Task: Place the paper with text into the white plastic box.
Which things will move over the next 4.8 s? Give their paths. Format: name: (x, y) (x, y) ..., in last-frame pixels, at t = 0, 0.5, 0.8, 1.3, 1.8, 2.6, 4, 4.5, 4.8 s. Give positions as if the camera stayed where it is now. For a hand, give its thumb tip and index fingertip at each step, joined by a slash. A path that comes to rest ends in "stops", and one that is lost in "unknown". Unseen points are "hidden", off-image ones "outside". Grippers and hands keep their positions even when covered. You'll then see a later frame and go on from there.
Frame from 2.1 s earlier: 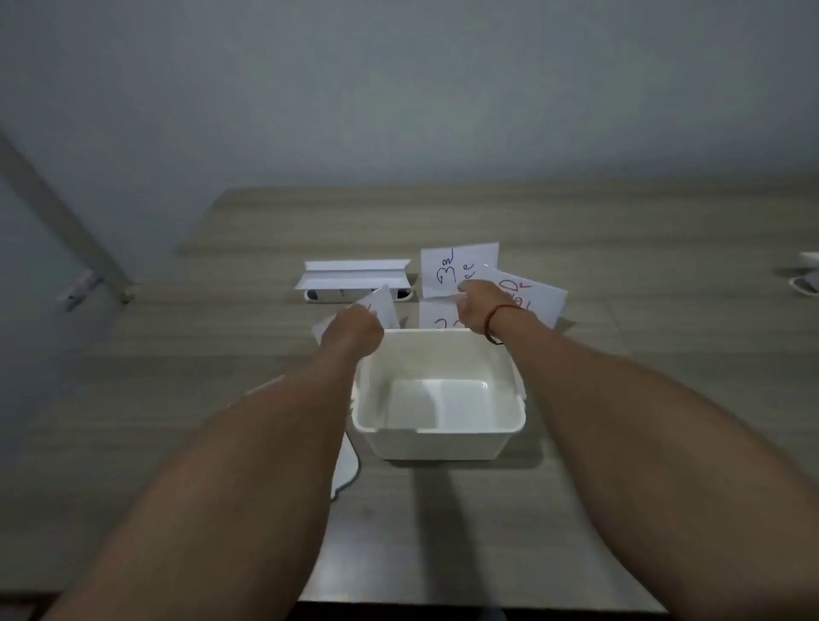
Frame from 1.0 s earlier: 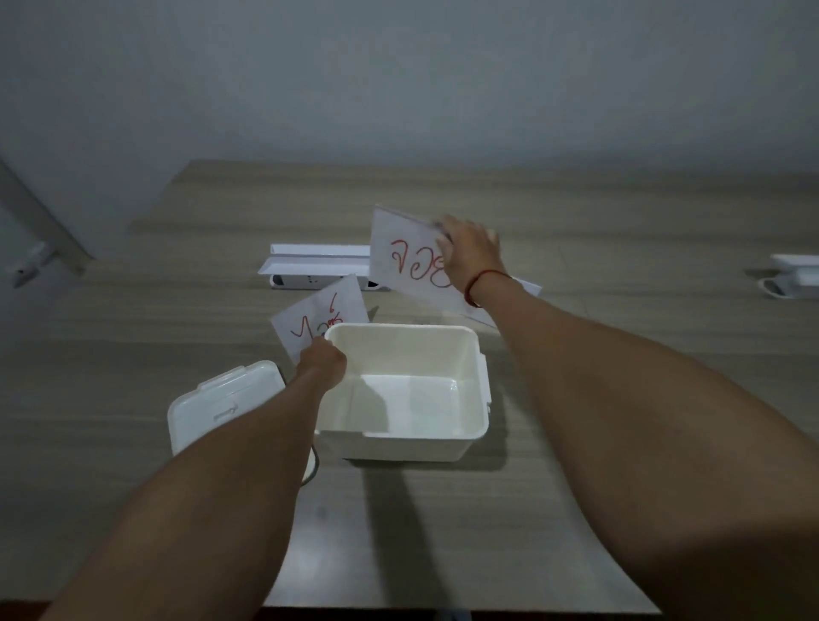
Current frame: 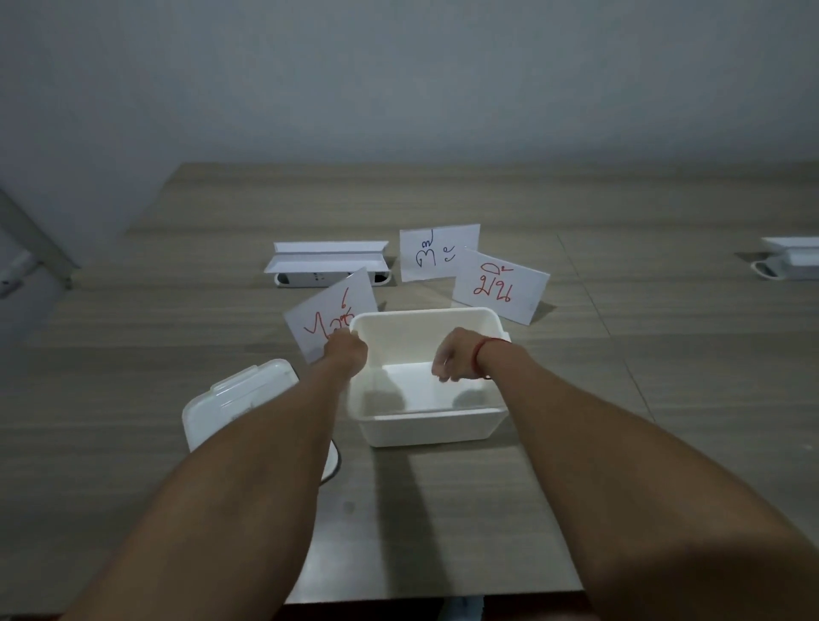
white paper card with red text ไอซ์: (330, 318) (342, 309) (337, 306) (425, 306) (418, 378) (418, 378) hidden hidden hidden
white paper card with red text มิ้น: (500, 286) (500, 286) (500, 286) (500, 286) (500, 286) (494, 283) (429, 344) (433, 325) (433, 325)
white plastic box: (429, 376) (429, 368) (428, 369) (431, 377) (427, 370) (425, 305) (428, 321) (431, 316) (433, 299)
left hand: (351, 336)/(352, 339) (332, 295)/(321, 294) (326, 292)/(321, 290) (416, 269)/(405, 278) (369, 337)/(360, 317) (354, 287)/(345, 294) (353, 298)/(348, 292) (359, 275)/(356, 290) (362, 263)/(360, 277)
right hand: (445, 372)/(439, 378) (435, 312)/(436, 304) (455, 320)/(455, 296) (510, 361)/(515, 351) (508, 351)/(510, 343) (508, 277)/(509, 266) (429, 340)/(435, 343) (436, 247)/(436, 244) (444, 242)/(438, 222)

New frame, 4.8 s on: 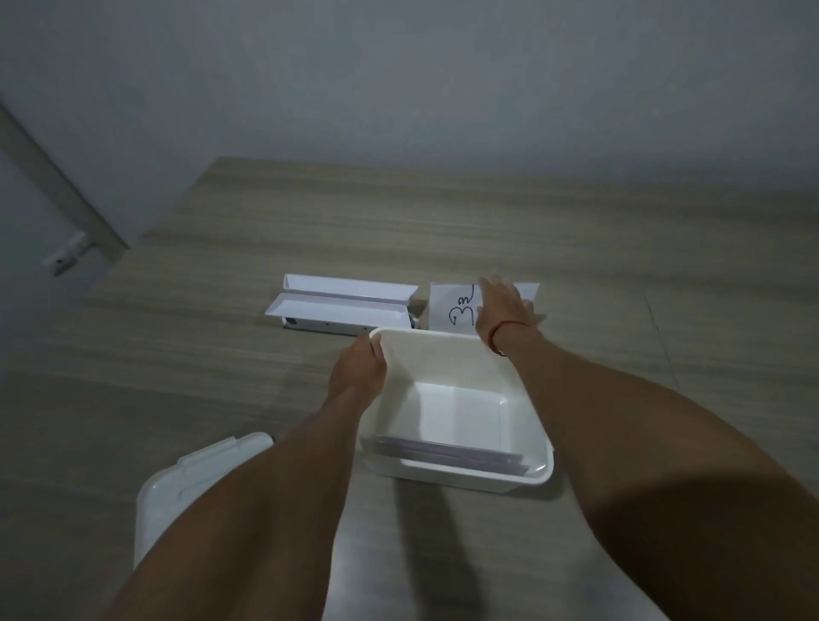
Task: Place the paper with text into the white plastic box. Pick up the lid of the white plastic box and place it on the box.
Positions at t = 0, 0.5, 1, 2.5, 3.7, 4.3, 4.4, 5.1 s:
white paper card with dark blue text: (479, 311) (474, 308) (484, 291) (450, 444) stops
white plastic box: (456, 410) (465, 397) (462, 437) (441, 479) stops
white plastic lid with handle: (215, 502) (215, 502) (215, 502) (230, 543) (122, 277) (173, 303) (184, 299) (459, 318)
left hand: (372, 333)/(371, 343) (376, 330)/(372, 337) (375, 368)/(368, 338) (111, 468)/(106, 489) (48, 346)/(35, 337) (87, 364)/(94, 339) (34, 340)/(67, 346) (355, 323)/(346, 326)
right hand: (486, 309)/(482, 278) (493, 289)/(482, 286) (508, 237)/(495, 239) (211, 436)/(240, 413) (136, 187)/(161, 237) (199, 284)/(244, 281) (224, 278)/(266, 278) (567, 321)/(582, 338)

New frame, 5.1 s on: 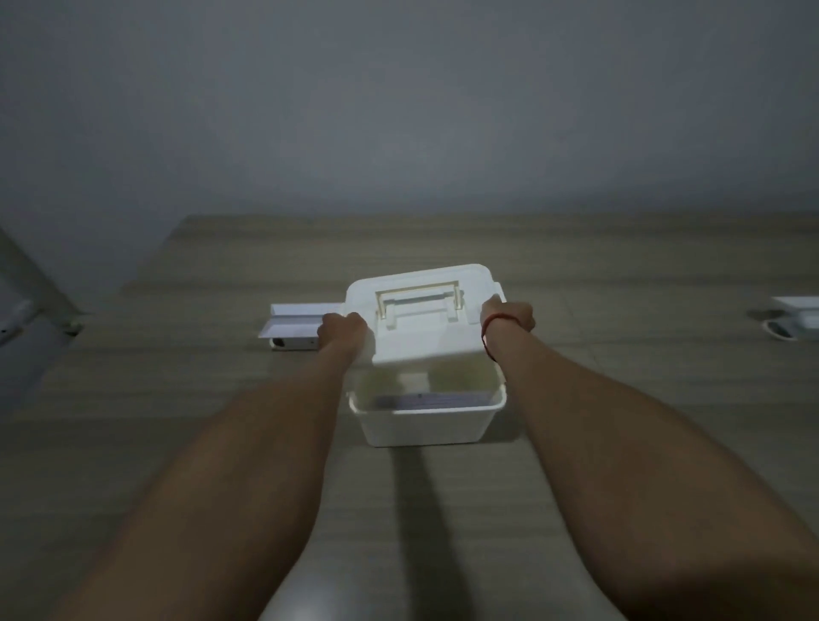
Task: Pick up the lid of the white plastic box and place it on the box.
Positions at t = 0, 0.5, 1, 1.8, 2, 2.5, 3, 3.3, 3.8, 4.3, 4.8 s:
white plastic lid with handle: (425, 315) (432, 349) (425, 363) (427, 368) (426, 367) (426, 367) (428, 367) (428, 367) (426, 367) (426, 354) (429, 343)
left hand: (350, 319)/(340, 327) (364, 336)/(349, 349) (358, 358)/(343, 372) (362, 357)/(339, 373) (362, 358)/(328, 370) (358, 355)/(356, 371) (360, 356)/(359, 370) (360, 356)/(353, 360) (384, 348)/(351, 365) (401, 351)/(354, 344) (395, 364)/(351, 355)
right hand: (498, 296)/(511, 311) (499, 341)/(509, 350) (494, 351)/(502, 359) (502, 356)/(504, 374) (501, 356)/(506, 375) (492, 341)/(493, 372) (480, 339)/(485, 371) (494, 357)/(503, 367) (458, 336)/(495, 356) (463, 346)/(496, 344) (463, 359)/(493, 344)

